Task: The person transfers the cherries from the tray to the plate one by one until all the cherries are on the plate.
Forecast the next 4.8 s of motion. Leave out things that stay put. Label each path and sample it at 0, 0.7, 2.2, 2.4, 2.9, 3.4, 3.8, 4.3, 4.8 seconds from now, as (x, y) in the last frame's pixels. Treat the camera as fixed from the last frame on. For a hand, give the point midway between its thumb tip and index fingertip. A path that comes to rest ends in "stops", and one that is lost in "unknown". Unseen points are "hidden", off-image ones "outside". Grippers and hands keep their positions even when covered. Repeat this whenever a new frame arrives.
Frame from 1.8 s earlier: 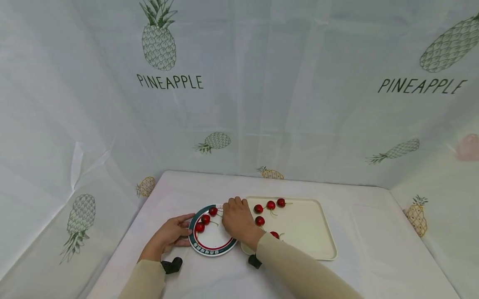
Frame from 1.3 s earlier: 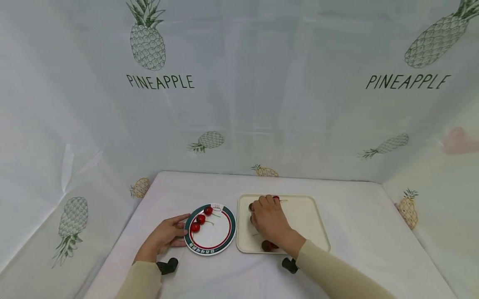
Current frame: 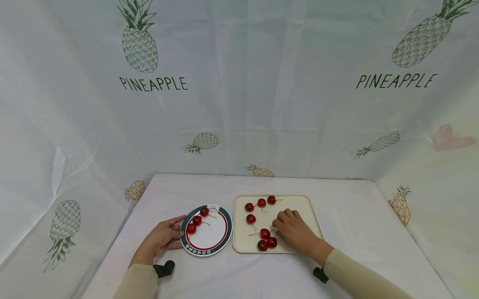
red cherry: (272, 242) (272, 242) (274, 219) (270, 217) (260, 214) (247, 215) (235, 218) (212, 231) (201, 235)
right hand: (278, 233) (278, 233) (288, 218) (285, 217) (274, 213) (260, 213) (246, 216) (222, 229) (212, 232)

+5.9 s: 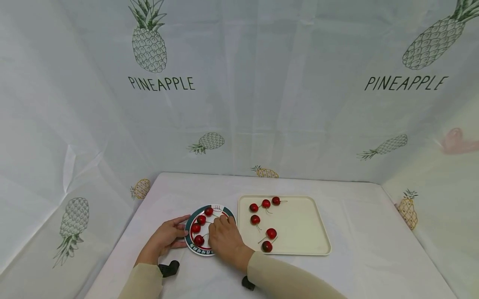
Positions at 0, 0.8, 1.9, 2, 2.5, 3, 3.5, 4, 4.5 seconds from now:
red cherry: (267, 247) (267, 247) (267, 247) (267, 247) (267, 247) (267, 247) (267, 246) (265, 238) (274, 231)
red cherry: (272, 233) (272, 233) (272, 233) (272, 233) (272, 233) (272, 233) (272, 233) (272, 233) (280, 226)
right hand: (213, 235) (214, 236) (264, 227) (271, 227) (285, 237) (282, 241) (282, 241) (285, 242) (295, 236)

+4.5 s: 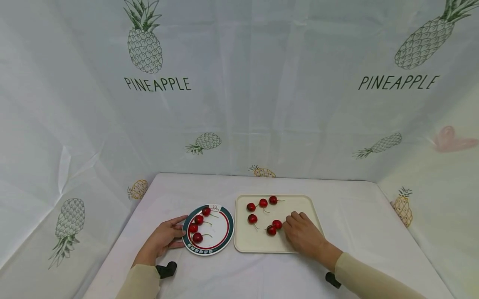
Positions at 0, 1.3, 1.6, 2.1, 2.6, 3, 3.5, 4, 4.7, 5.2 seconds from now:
red cherry: (271, 230) (241, 218) (223, 220) (205, 227) stops
right hand: (291, 235) (259, 228) (239, 228) (220, 235) (217, 236) (217, 236) (217, 237) (230, 231) (256, 233) (255, 233)

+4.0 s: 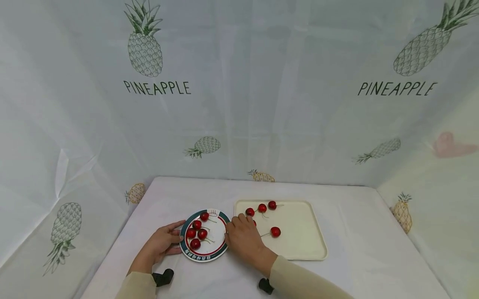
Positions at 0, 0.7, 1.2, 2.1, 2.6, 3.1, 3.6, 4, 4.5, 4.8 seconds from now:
red cherry: (251, 224) (251, 224) (251, 224) (247, 224) (230, 221) (208, 224) stops
right hand: (229, 236) (255, 238) (254, 239) (263, 234) (243, 230) (221, 231) stops

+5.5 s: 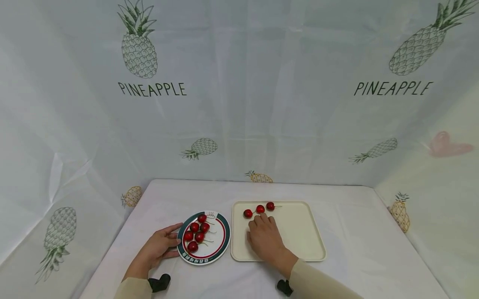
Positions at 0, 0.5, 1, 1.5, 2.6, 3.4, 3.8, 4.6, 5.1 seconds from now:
red cherry: (260, 209) (260, 209) (260, 209) (260, 209) (261, 207) (252, 211) (247, 211) (220, 215) (211, 219)
right hand: (252, 235) (276, 221) (272, 221) (270, 222) (273, 221) (271, 219) (266, 220) (236, 224) (227, 227)

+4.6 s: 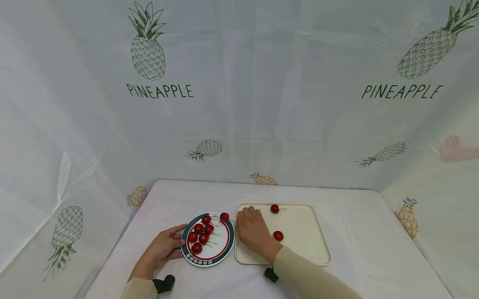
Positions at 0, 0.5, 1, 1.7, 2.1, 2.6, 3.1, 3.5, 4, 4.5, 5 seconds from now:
red cherry: (225, 217) (215, 221) stops
right hand: (241, 226) (231, 229) (231, 233) (231, 232) (230, 233) (243, 236) (264, 240) (276, 243) (274, 245) (281, 247) (300, 250)

